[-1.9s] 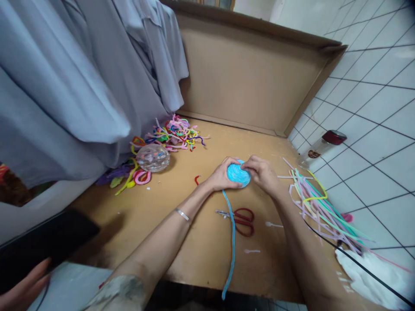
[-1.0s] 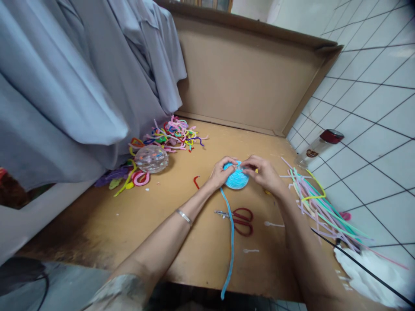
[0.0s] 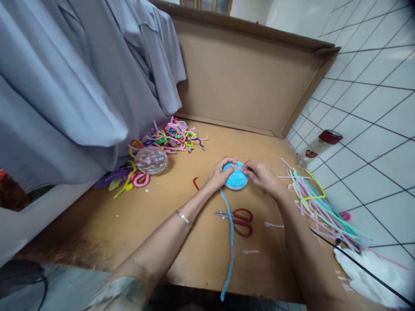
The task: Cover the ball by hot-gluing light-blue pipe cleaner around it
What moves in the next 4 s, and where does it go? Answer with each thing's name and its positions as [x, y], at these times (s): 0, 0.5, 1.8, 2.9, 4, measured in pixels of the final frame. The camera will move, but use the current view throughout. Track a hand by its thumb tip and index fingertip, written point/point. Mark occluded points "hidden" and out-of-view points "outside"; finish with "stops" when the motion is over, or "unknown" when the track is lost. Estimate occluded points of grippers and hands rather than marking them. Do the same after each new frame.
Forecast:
yellow hot glue gun: hidden hidden hidden [261, 179] [262, 164]
left hand: [234, 168]/[237, 165] [235, 167]/[238, 167] [240, 183]/[241, 165] [242, 182]/[239, 164] [240, 178]/[233, 160]
right hand: [245, 172]/[243, 175] [244, 175]/[242, 174] [240, 165]/[237, 168] [255, 154]/[250, 158] [261, 168]/[271, 169]

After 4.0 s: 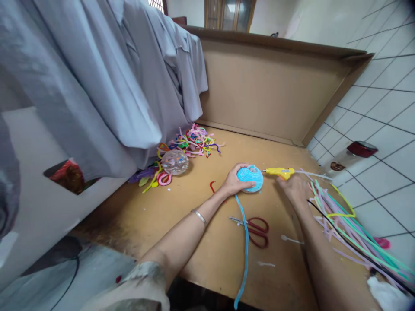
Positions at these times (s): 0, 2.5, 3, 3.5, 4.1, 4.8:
yellow hot glue gun: [280, 173] [268, 192] [268, 192] [268, 192] [278, 183] [293, 166]
black smartphone: hidden [72, 226] [63, 211] [26, 216] hidden hidden
right hand: [279, 177]/[289, 179] [114, 202]/[117, 201] [103, 190]/[105, 182] [105, 214]/[93, 193] [273, 180]/[282, 179] [292, 175]/[301, 172]

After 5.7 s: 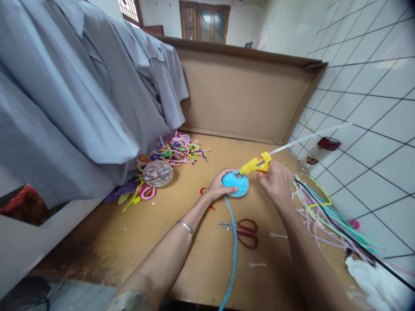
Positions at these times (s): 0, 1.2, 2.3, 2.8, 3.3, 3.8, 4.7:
yellow hot glue gun: [256, 164] [257, 164] [257, 164] [257, 163] [258, 163] [267, 178] [270, 182]
right hand: [262, 172]/[266, 169] [264, 171]/[266, 169] [263, 171]/[266, 170] [264, 171]/[266, 170] [264, 171]/[266, 168] [268, 183]/[276, 183] [240, 172]/[239, 173]

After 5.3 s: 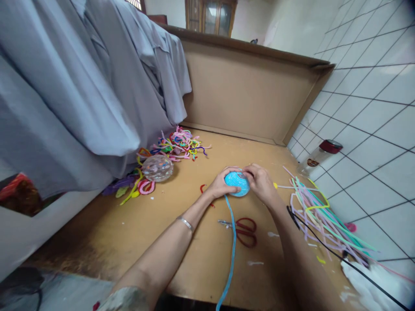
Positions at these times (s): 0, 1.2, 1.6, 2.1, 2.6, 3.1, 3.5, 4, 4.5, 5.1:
left hand: [240, 191]/[240, 172] [240, 191]/[240, 173] [240, 190]/[241, 173] [240, 190]/[241, 173] [235, 170]/[241, 172] [236, 174]/[240, 172] stops

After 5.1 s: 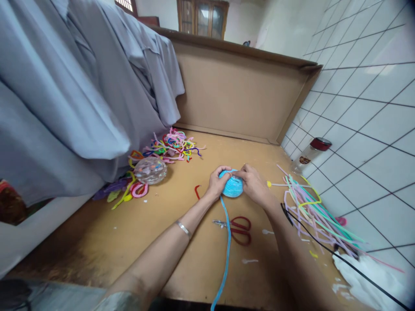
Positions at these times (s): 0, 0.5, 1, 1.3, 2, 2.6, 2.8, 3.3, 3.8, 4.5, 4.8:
left hand: [230, 174]/[231, 171] [230, 174]/[230, 171] [229, 174]/[230, 170] [229, 174]/[230, 170] [230, 175]/[229, 171] [227, 176]/[232, 177] [234, 181]/[235, 174] [239, 190]/[234, 171] stops
right hand: [239, 177]/[229, 175] [239, 175]/[230, 173] [239, 179]/[238, 181] [240, 178]/[237, 180] [239, 176]/[229, 174] [241, 176]/[230, 173] [243, 176]/[232, 172] [243, 174]/[238, 174] [240, 174]/[236, 177] [240, 177]/[235, 178] [245, 173]/[237, 174]

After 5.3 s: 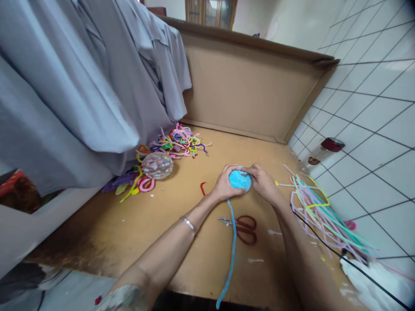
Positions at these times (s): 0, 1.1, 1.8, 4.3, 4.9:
yellow hot glue gun: [276, 183] [276, 183] [276, 183] hidden [270, 163]

